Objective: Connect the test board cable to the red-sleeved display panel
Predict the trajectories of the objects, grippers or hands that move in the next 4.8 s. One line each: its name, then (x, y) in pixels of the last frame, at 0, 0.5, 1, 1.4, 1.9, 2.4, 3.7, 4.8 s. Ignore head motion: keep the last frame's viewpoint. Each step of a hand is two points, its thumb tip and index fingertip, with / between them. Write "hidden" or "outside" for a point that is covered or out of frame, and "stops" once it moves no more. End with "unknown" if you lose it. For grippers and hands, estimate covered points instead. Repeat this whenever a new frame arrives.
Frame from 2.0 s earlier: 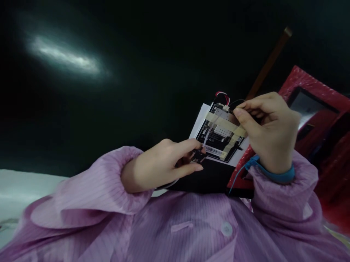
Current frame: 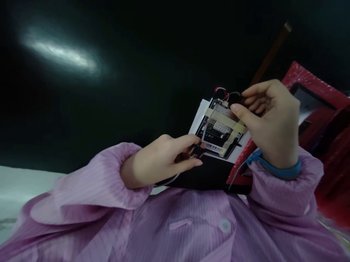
orange flat ribbon cable: (271, 55) (271, 55) (271, 55) (271, 55) (271, 55) (252, 86) (291, 144) hidden
black curved display flex cable: hidden (277, 142) (277, 142) (277, 142) (279, 143) (291, 152) (284, 148) (271, 146)
white USB cable with small connector board: (197, 151) (193, 154) (197, 167) stops
left hand: (202, 160)/(201, 151) (202, 163)/(195, 153) (210, 193)/(206, 181) (251, 179)/(260, 169) (290, 137)/(269, 102) (279, 83)/(276, 59) (288, 141)/(271, 145) (282, 153)/(268, 156)
right hand: (233, 105)/(241, 96) (301, 133)/(343, 116) (285, 175)/(303, 160) (282, 180)/(298, 161) (297, 137)/(316, 113) (316, 141)/(300, 127) (296, 161)/(270, 154) (283, 152)/(259, 148)

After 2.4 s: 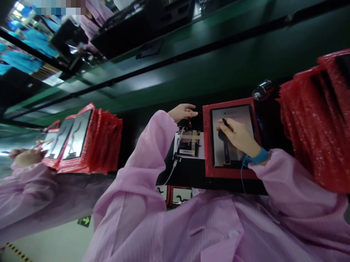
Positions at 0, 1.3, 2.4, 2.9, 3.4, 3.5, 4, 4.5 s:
orange flat ribbon cable: (190, 120) (202, 131) hidden hidden (205, 136) (205, 136) (200, 135) (199, 135)
black curved display flex cable: (222, 135) (211, 135) (209, 138) stops
left hand: (196, 115)/(196, 108) (202, 131)/(199, 135) (205, 136)/(200, 141) (204, 136)/(200, 142) (204, 138)/(200, 142) (204, 138)/(201, 143) (203, 138)/(203, 140) (202, 138)/(201, 139)
right hand: (221, 124)/(216, 123) (209, 136)/(209, 142) (207, 136)/(206, 142) (206, 138)/(204, 143) stops

